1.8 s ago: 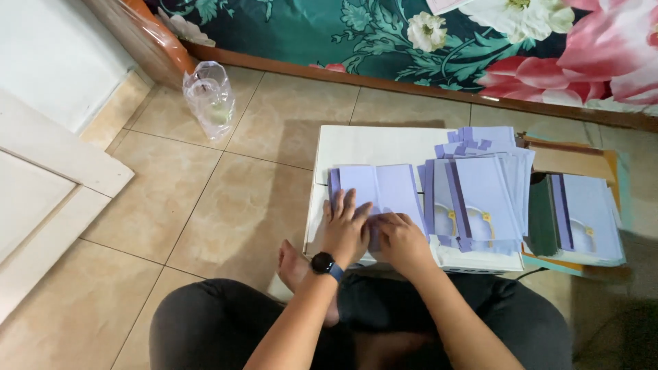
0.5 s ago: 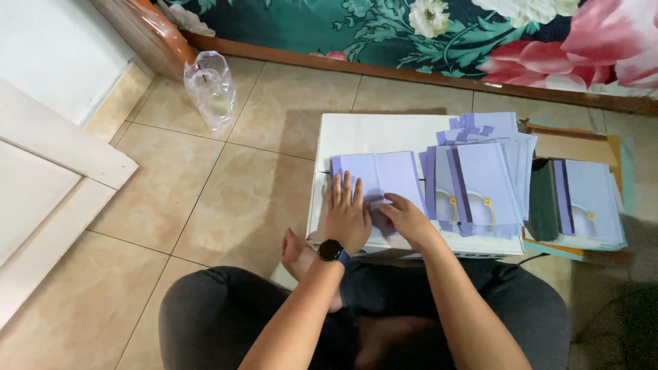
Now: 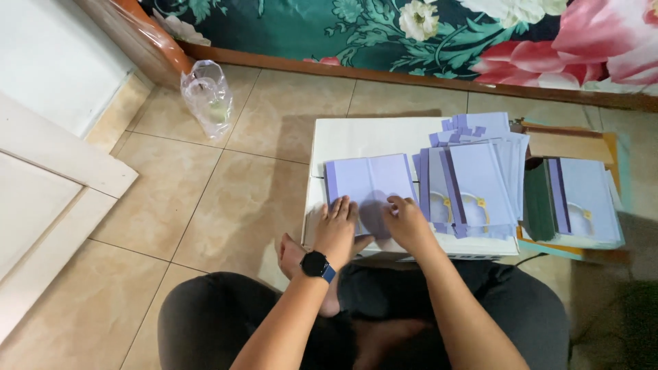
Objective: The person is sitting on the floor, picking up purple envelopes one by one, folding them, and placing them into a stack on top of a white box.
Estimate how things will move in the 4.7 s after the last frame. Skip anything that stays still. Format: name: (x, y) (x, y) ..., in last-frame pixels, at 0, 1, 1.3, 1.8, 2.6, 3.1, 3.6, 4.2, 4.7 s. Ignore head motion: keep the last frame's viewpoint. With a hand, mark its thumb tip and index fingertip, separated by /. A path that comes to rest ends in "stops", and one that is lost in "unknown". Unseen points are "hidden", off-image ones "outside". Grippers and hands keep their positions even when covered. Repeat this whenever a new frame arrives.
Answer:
purple envelope with gold ring print: (354, 193) (354, 195) (420, 178) (456, 178) stops
purple envelope with gold ring print: hidden hidden (361, 185) (371, 192) (378, 189) (373, 189) (351, 194) (344, 190) (341, 186)
left hand: (375, 238)/(353, 202) (358, 223)/(361, 214) (404, 229)/(400, 205) (382, 220)/(377, 196) (380, 222)/(375, 203) (381, 221)/(376, 204) (334, 193)/(326, 171) (364, 210)/(360, 188) (357, 206)/(352, 183)
right hand: (384, 212)/(388, 202) (384, 209)/(385, 198) (432, 199)/(448, 173) (407, 203)/(422, 194) (408, 195)/(406, 184) (404, 202)/(410, 186) (378, 221)/(372, 216) (375, 222)/(368, 197) (362, 184)/(357, 157)

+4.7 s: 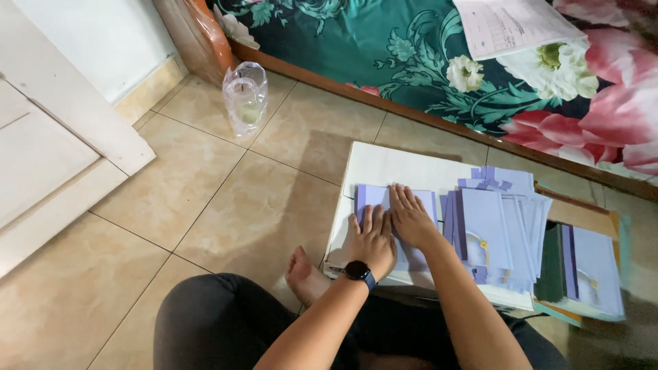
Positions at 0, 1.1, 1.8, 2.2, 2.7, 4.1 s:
purple envelope with gold ring print: (377, 213) (387, 210) (463, 215) (503, 230) (503, 230) (479, 232)
left hand: (390, 235)/(388, 212) (396, 226)/(393, 207) (421, 227)/(414, 206) (418, 255)/(415, 229) stops
right hand: (393, 214)/(392, 188) (404, 244)/(402, 226) (479, 237)/(485, 226) (512, 244)/(545, 229) (472, 241)/(505, 228) (428, 248)/(443, 236)

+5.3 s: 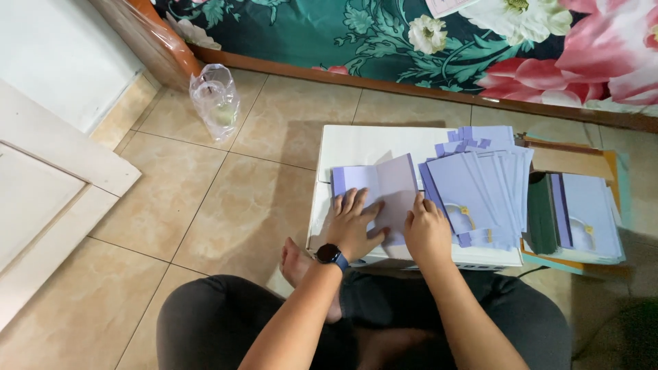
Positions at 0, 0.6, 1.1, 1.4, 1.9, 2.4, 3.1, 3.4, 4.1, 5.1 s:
purple envelope with gold ring print: (379, 200) (363, 196) (360, 197) (361, 200) (350, 197) (343, 196) (343, 196) (343, 197) (348, 197) (359, 202)
left hand: (385, 232)/(381, 201) (368, 204)/(372, 197) (356, 212)/(363, 195) (361, 221)/(356, 177) (368, 216)/(364, 191) (362, 212)/(360, 188) (364, 214)/(360, 190) (358, 214)/(357, 190) (365, 220)/(359, 195) (388, 244)/(383, 223)
right hand: (411, 214)/(419, 196) (366, 237)/(372, 194) (402, 218)/(403, 180) (385, 231)/(380, 214) (376, 207)/(371, 184) (373, 218)/(372, 192) (367, 200)/(365, 172) (365, 200)/(367, 175) (380, 219)/(380, 204) (402, 210)/(406, 199)

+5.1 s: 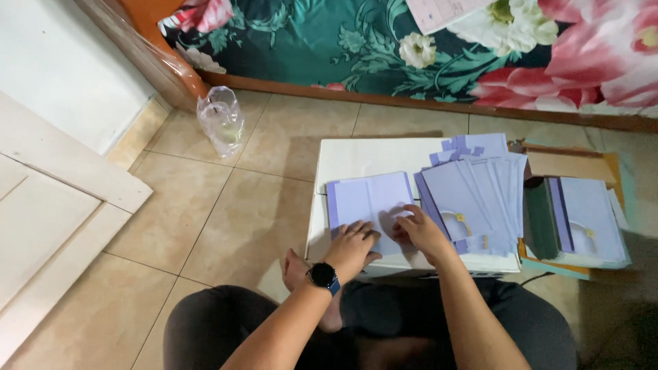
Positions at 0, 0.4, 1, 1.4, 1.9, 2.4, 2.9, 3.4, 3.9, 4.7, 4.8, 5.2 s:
purple envelope with gold ring print: (353, 214) (386, 204) (475, 196) stops
purple envelope with gold ring print: hidden (361, 208) (361, 208) (362, 205) (368, 205) (351, 211) (347, 210) stops
left hand: (385, 253)/(380, 233) (391, 228)/(394, 225) (387, 235)/(384, 215) (384, 233)/(376, 210) (377, 233)/(375, 216) (348, 210)/(341, 188) (371, 235)/(370, 206) (372, 228)/(365, 200) (371, 228)/(363, 199) (365, 226)/(356, 200) stops
right hand: (396, 219)/(401, 208) (412, 209)/(383, 216) (499, 208)/(514, 192) (402, 223)/(419, 210) (393, 217)/(395, 208) (377, 236)/(377, 233) (383, 239)/(386, 241) (382, 250)/(379, 245) (382, 255)/(381, 247) (366, 211)/(362, 186) (369, 222)/(367, 196) (368, 209)/(363, 184)

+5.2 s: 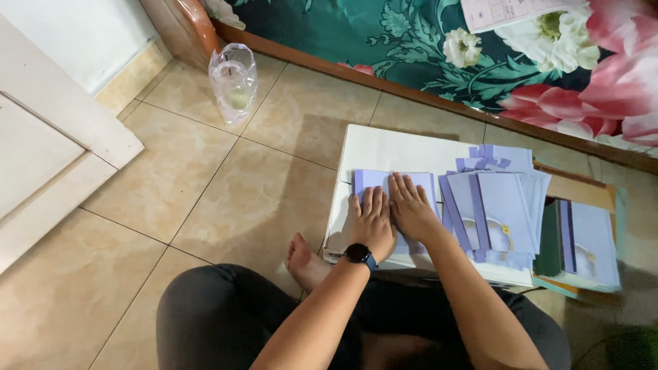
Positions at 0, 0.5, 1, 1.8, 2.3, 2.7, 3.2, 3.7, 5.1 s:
purple envelope with gold ring print: (373, 203) (374, 204) (376, 204) (503, 198) (489, 202) stops
purple envelope with gold ring print: hidden hidden hidden (407, 210) (407, 210) (402, 208) (390, 201) (375, 201) (373, 202)
left hand: (388, 221)/(385, 194) (385, 221)/(385, 193) (389, 224)/(390, 197) (407, 232)/(406, 206) (412, 237)/(406, 206) (410, 236)/(406, 207) (394, 224)/(387, 199) (393, 224)/(392, 205) (396, 220)/(386, 193)
right hand: (393, 205)/(391, 178) (402, 253)/(405, 246) (405, 229)/(412, 220) (522, 229)/(529, 220) (447, 228)/(459, 215) (428, 227)/(442, 212) (396, 239)/(399, 216) (404, 235)/(399, 220) (394, 229)/(392, 222)

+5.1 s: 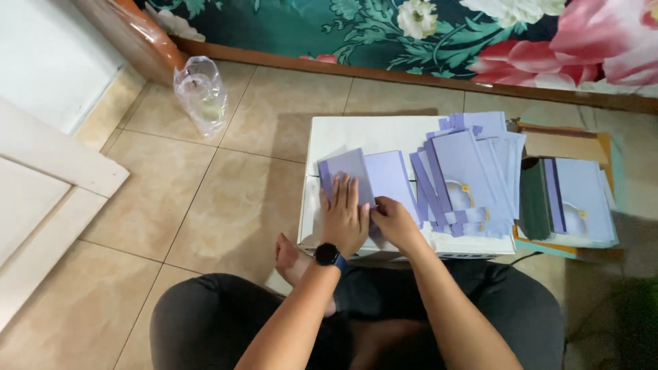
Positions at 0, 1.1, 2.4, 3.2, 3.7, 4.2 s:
purple envelope with gold ring print: (347, 188) (458, 178) stops
purple envelope with gold ring print: (391, 183) (391, 183) (381, 189) stops
left hand: (368, 203)/(356, 177) (400, 228)/(385, 190) (385, 215)/(382, 193) (383, 217)/(382, 193) (383, 219)/(381, 194) (396, 225)/(382, 191)
right hand: (370, 213)/(370, 206) (408, 211)/(424, 199) (418, 201)/(419, 195) (420, 201)/(421, 188) (406, 212)/(417, 188) (411, 198)/(422, 181)

